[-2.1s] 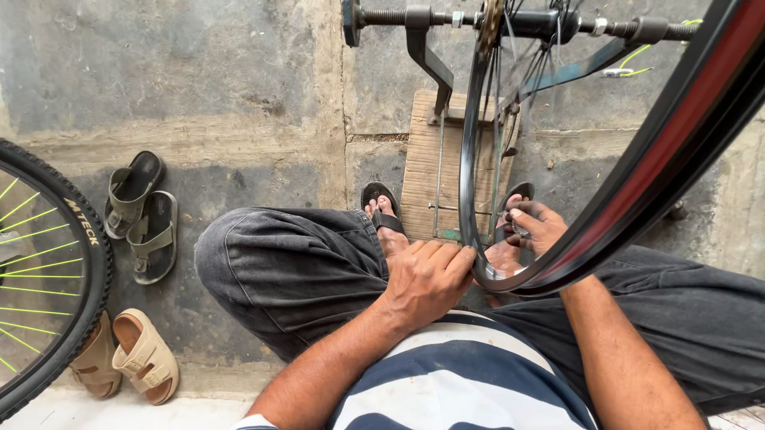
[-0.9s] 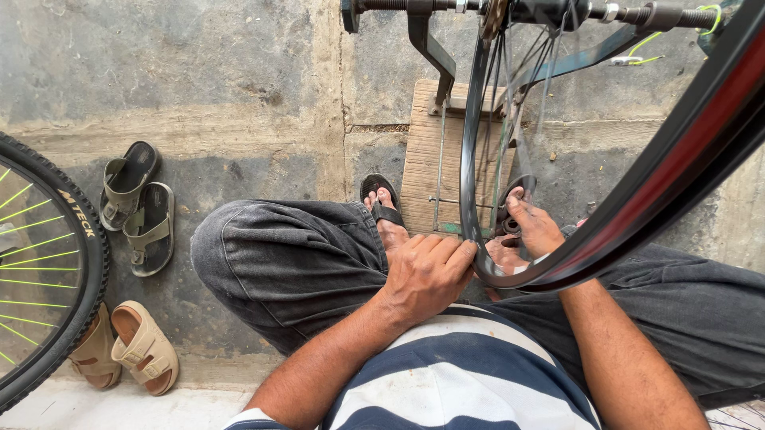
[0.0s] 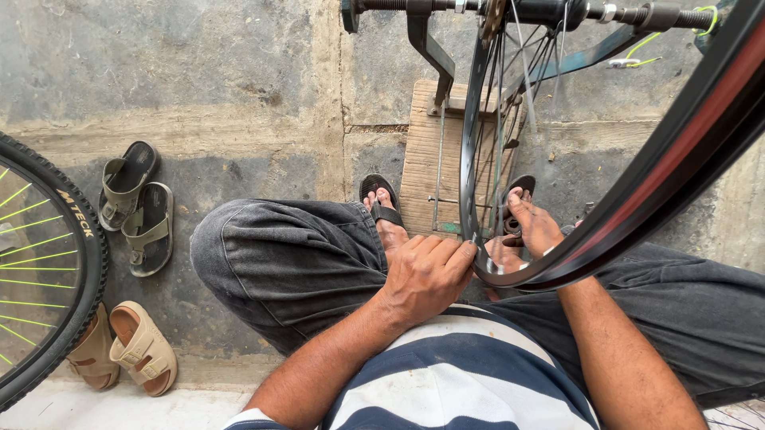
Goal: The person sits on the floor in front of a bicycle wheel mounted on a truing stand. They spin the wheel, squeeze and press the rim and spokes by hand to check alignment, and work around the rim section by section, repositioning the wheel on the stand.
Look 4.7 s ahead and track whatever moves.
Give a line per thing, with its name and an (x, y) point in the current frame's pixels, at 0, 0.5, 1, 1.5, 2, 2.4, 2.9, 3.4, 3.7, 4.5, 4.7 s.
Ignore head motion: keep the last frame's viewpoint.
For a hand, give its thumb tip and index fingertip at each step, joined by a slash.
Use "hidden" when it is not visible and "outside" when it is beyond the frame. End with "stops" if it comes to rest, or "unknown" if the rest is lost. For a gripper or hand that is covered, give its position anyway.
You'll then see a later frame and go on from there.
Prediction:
black spoked bicycle wheel with red rim tape: (544, 12) (541, 12) (541, 12) outside (533, 5) (535, 3) (538, 7) outside outside outside (562, 0)
small round metal spoke wrench: (510, 225) (509, 225) (509, 224) (505, 199) hidden hidden hidden (497, 212) (509, 201) stops
left hand: (471, 267)/(471, 249) (472, 271)/(472, 247) (476, 274)/(476, 251) (485, 156)/(481, 141) (483, 160)/(483, 144) (482, 206)/(491, 199) (486, 222)/(492, 200) (493, 206)/(489, 169) (507, 181)/(496, 143) (506, 184)/(496, 143) (506, 188)/(497, 148)
right hand: (511, 192)/(497, 209) (512, 191)/(497, 210) (514, 199)/(503, 213) (509, 193)/(506, 182) (458, 193)/(462, 170) (480, 222)/(484, 192) (476, 248)/(474, 222) (501, 202)/(500, 195) (512, 193)/(508, 184) (482, 199)/(495, 187) (469, 199)/(484, 180)

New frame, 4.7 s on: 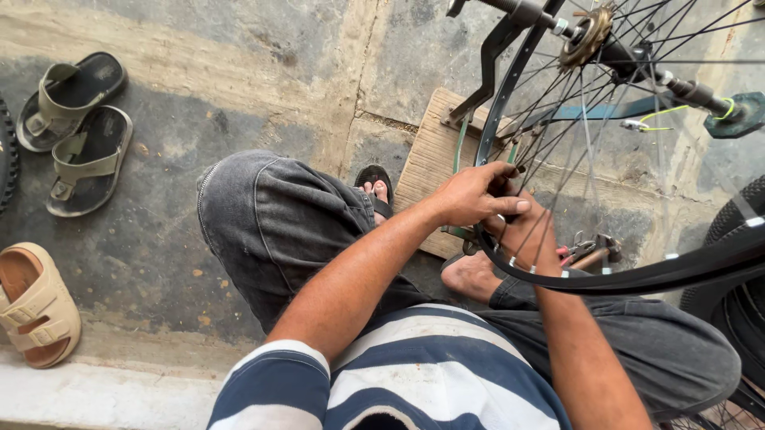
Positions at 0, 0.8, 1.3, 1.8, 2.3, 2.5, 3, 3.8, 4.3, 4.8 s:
black spoked bicycle wheel with red rim tape: (619, 57) (618, 57) (617, 55) (615, 59) (615, 59) (617, 58) (618, 56) (615, 59) (603, 62) (590, 64)
small round metal spoke wrench: (511, 216) (510, 218) (499, 226) (505, 217) (497, 223) (521, 223) hidden hidden hidden hidden
left hand: (526, 208)/(513, 170) (516, 196)/(517, 187) (514, 208)/(513, 198) (512, 217)/(498, 198) (527, 194)/(511, 181) (541, 206)/(523, 180) (541, 206)/(522, 178) (555, 204)/(529, 177) (546, 202)/(523, 179) (512, 197)/(498, 173)
right hand: (482, 211)/(498, 197) (517, 220)/(521, 200) (502, 226)/(505, 213) (487, 249)/(497, 245) (502, 226)/(503, 213) (514, 215)/(516, 209) (500, 222)/(503, 214) (492, 220)/(506, 212) (484, 229)/(482, 213) (473, 207)/(476, 186)

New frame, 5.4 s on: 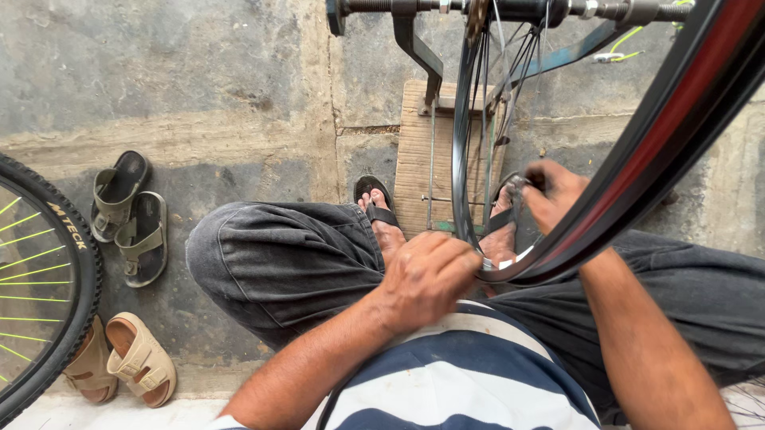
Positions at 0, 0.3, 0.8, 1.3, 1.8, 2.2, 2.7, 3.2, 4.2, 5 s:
black spoked bicycle wheel with red rim tape: (526, 10) (523, 15) (522, 18) (524, 18) (525, 18) (525, 18) (525, 17) (531, 4) outside outside
small round metal spoke wrench: (516, 188) (522, 198) (503, 200) (498, 201) (497, 200) (497, 200) (498, 200) (513, 194) hidden (488, 210)
left hand: (480, 275)/(481, 249) (458, 264)/(457, 240) (463, 264)/(461, 240) (466, 264)/(464, 242) (467, 264)/(465, 242) (467, 263)/(465, 243) (462, 262)/(465, 238) (472, 168)/(463, 153) (502, 210)/(486, 193) (504, 219)/(490, 201)
right hand: (525, 185)/(525, 169) (533, 198)/(533, 190) (502, 204)/(497, 200) (499, 203)/(493, 207) (499, 201)/(495, 203) (497, 200)/(495, 205) (496, 201)/(493, 197) (512, 193)/(503, 181) (494, 234)/(502, 220) (490, 247)/(495, 235)

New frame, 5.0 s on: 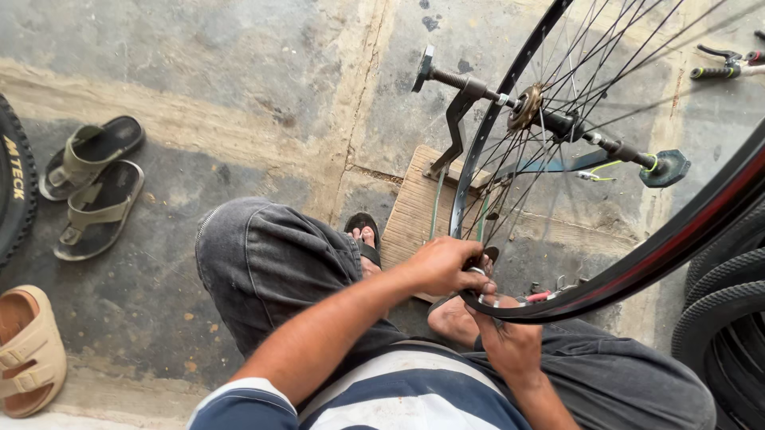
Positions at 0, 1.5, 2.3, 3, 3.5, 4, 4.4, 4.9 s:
black spoked bicycle wheel with red rim tape: (557, 122) (560, 123) (554, 123) (539, 118) (540, 124) (554, 127) (556, 126) (549, 127)
small round metal spoke wrench: (477, 276) (476, 278) (481, 291) (468, 272) (475, 268) (481, 264) (477, 265) (472, 267)
left hand: (491, 287)/(479, 269) (480, 264)/(484, 255) (482, 286)/(493, 277) (468, 270)/(484, 257) (456, 274)/(460, 253) (476, 247)/(477, 236) (476, 269)/(476, 251) (484, 278)/(479, 264)
right hand: (474, 309)/(480, 299) (476, 275)/(477, 258) (488, 315)/(493, 303) (467, 291)/(471, 273) (469, 266)/(468, 254) (487, 273)/(490, 252) (476, 284)/(482, 259) (466, 305)/(472, 296)

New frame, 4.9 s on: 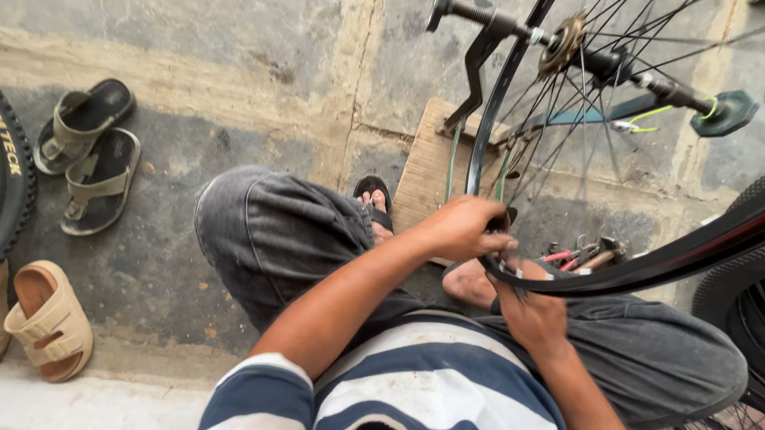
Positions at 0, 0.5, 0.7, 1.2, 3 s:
black spoked bicycle wheel with red rim tape: (598, 62) (596, 61) (594, 63) (597, 62) (560, 53)
small round metal spoke wrench: (496, 229) (491, 231) (496, 232) (507, 249) hidden
left hand: (511, 242)/(505, 226) (506, 244)/(493, 226) (512, 243)/(495, 223) (510, 266)/(525, 255) unknown
right hand: (492, 271)/(498, 262) (489, 269)/(492, 260) (493, 274)/(495, 265) (527, 282)/(525, 273) (481, 203)/(482, 186)

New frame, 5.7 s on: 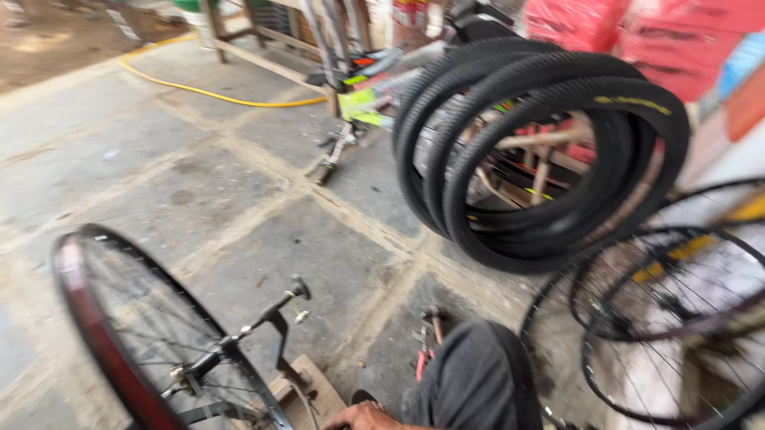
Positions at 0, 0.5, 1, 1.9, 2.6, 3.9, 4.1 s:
black spoked bicycle wheel with red rim tape: (206, 364) (210, 361) (214, 359) (208, 369) (200, 376) (224, 351) (223, 351)
small round metal spoke wrench: hidden hidden (339, 423) (349, 424) outside outside outside
right hand: outside/(318, 424) (306, 421)/(300, 411) outside outside/(336, 415) outside/(333, 423) outside outside

